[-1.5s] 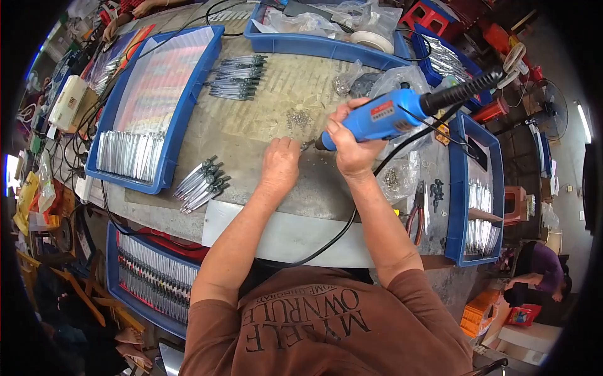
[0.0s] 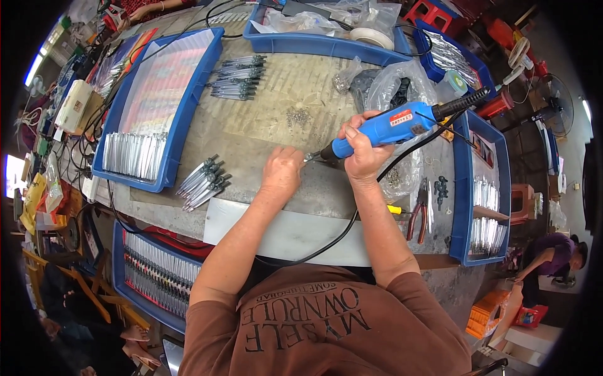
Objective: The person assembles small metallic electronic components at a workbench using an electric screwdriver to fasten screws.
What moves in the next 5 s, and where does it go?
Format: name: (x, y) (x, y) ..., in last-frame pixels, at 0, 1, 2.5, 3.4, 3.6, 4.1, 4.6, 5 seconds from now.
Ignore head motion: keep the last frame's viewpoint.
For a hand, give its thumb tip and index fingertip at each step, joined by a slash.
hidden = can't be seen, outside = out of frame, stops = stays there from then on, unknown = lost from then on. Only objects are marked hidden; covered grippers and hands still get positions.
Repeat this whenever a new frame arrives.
blue electric screwdriver: (390, 127) (389, 127) (392, 125) (371, 106) (368, 105) (324, 74) (378, 109) (419, 140)
silver drawing compass with dark head: (305, 159) (303, 156) (304, 149) (307, 151) (306, 152) (307, 151) (308, 149) (314, 146)
left hand: (300, 165)/(299, 162) (300, 160)/(296, 158) (302, 155)/(299, 151) stops
right hand: (354, 129)/(366, 112) (357, 128)/(367, 113) (359, 125)/(370, 111) (336, 109)/(351, 95) (336, 109)/(348, 94) (301, 99)/(315, 87) (336, 111)/(356, 94) (392, 134)/(402, 121)

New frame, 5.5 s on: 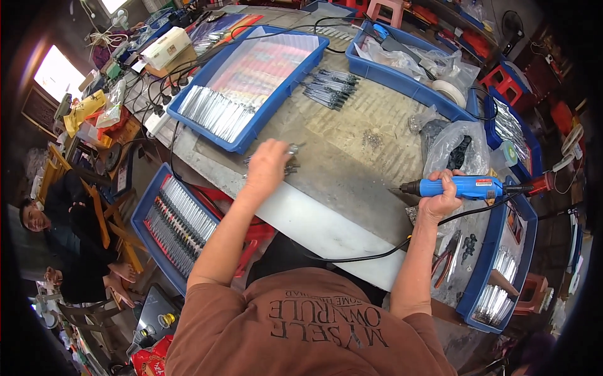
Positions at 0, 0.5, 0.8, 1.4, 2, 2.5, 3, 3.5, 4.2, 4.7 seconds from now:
blue electric screwdriver: (462, 187) (460, 186) (461, 187) (460, 190) (459, 190) (463, 190) (463, 188) (462, 186) (456, 180) (438, 163)
silver drawing compass with dark head: (287, 149) (274, 149) hidden hidden hidden hidden hidden hidden hidden hidden
silver drawing compass with dark head: hidden hidden hidden (322, 106) (321, 105) (346, 109) (350, 177) (359, 179) (362, 179) (366, 182)
left hand: (288, 157)/(287, 151) (272, 156)/(271, 151) (276, 148)/(276, 143) (315, 97)/(316, 91) (316, 95)/(323, 92) (335, 114)/(344, 108) (346, 180)/(350, 174) (357, 181)/(358, 175) (360, 184)/(358, 180) (364, 185)/(363, 181)
right hand: (448, 175)/(456, 168) (445, 174)/(454, 167) (445, 176)/(453, 169) (441, 180)/(450, 172) (440, 182)/(449, 173) (443, 180)/(450, 173) (444, 177)/(452, 171) (445, 175)/(452, 170) (434, 171)/(444, 164) (412, 158)/(424, 147)

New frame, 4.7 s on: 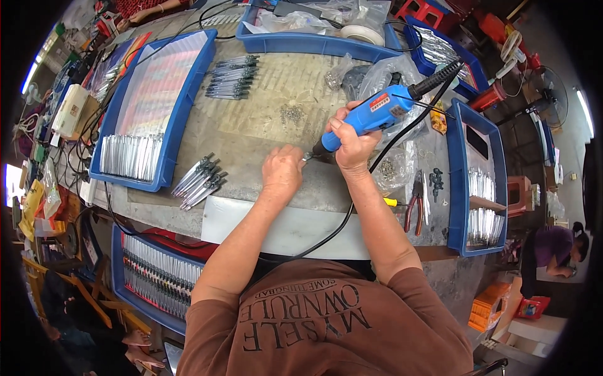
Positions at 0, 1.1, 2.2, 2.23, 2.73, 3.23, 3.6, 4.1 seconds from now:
blue electric screwdriver: (370, 115) (355, 104) (400, 130) stops
right hand: (338, 120)/(349, 103) (321, 119)/(333, 101) (369, 127)/(382, 112) (370, 128)/(382, 113) stops

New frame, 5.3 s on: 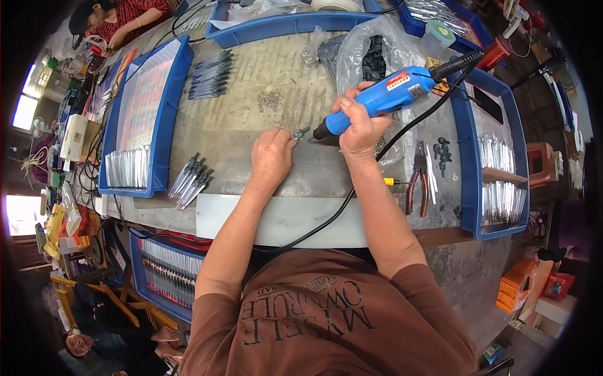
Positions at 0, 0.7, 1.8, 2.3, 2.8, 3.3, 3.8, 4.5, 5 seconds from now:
blue electric screwdriver: (383, 97) (383, 97) (385, 96) (386, 97) (387, 95) (382, 96) (361, 92) (323, 68) (298, 68)
right hand: (349, 99)/(361, 86) (348, 99)/(361, 85) (350, 97)/(362, 84) (351, 97)/(363, 84) (351, 96)/(363, 84) (346, 98)/(359, 84) (324, 98)/(338, 82) (289, 94)/(303, 76) (277, 97)/(287, 82)

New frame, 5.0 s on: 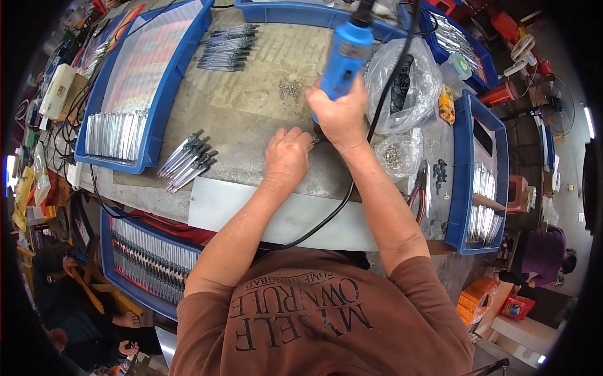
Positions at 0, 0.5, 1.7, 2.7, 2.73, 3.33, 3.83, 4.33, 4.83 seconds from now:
blue electric screwdriver: (343, 66) (426, 128) (423, 122) stops
silver drawing compass with dark head: (312, 143) (315, 139) (185, 146) hidden hidden hidden hidden hidden hidden
silver drawing compass with dark head: hidden hidden hidden (226, 71) (226, 71) (226, 71) (243, 99) (227, 109) (227, 109)
left hand: (309, 145)/(307, 144) (306, 147)/(307, 143) (191, 159)/(186, 154) (221, 75)/(222, 65) (222, 75)/(223, 64) (222, 74)/(225, 67) (232, 108)/(236, 102) (284, 112)/(296, 97) (251, 127)/(261, 113)
right hand: (313, 89)/(327, 76) (397, 117)/(409, 104) (400, 113)/(407, 101) (398, 118)/(406, 105) (397, 118)/(405, 105) (396, 120)/(405, 107) (398, 116)/(407, 105) stops

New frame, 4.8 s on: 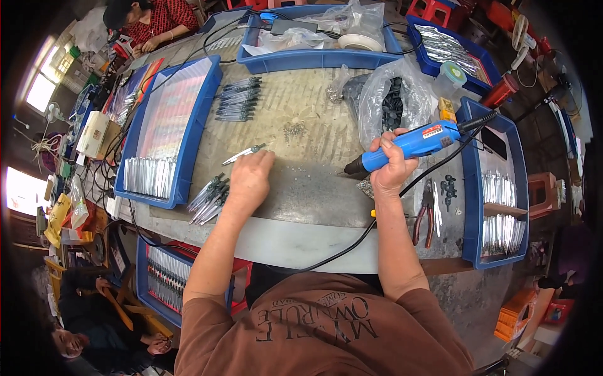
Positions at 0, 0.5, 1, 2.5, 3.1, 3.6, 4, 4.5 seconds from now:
blue electric screwdriver: (416, 143) (414, 143) (415, 143) (415, 144) (415, 143) (414, 143) (409, 141) (334, 120)
silver drawing compass with dark head: (243, 154) (243, 154) (243, 154) (248, 153) (269, 162) (276, 173) (278, 172) (282, 174)
left hand: (264, 169)/(271, 156) (286, 186)/(297, 171) (279, 192)/(291, 177) (247, 158)/(245, 148) (267, 166)/(265, 161) (276, 178)/(272, 172) (278, 177)/(273, 176) (281, 177)/(277, 176)
right hand: (388, 141)/(398, 129) (388, 141)/(397, 129) (388, 141)/(397, 128) (389, 142)/(397, 129) (390, 141)/(398, 129) (388, 141)/(397, 129) (380, 142)/(390, 128) (301, 133)/(313, 112)

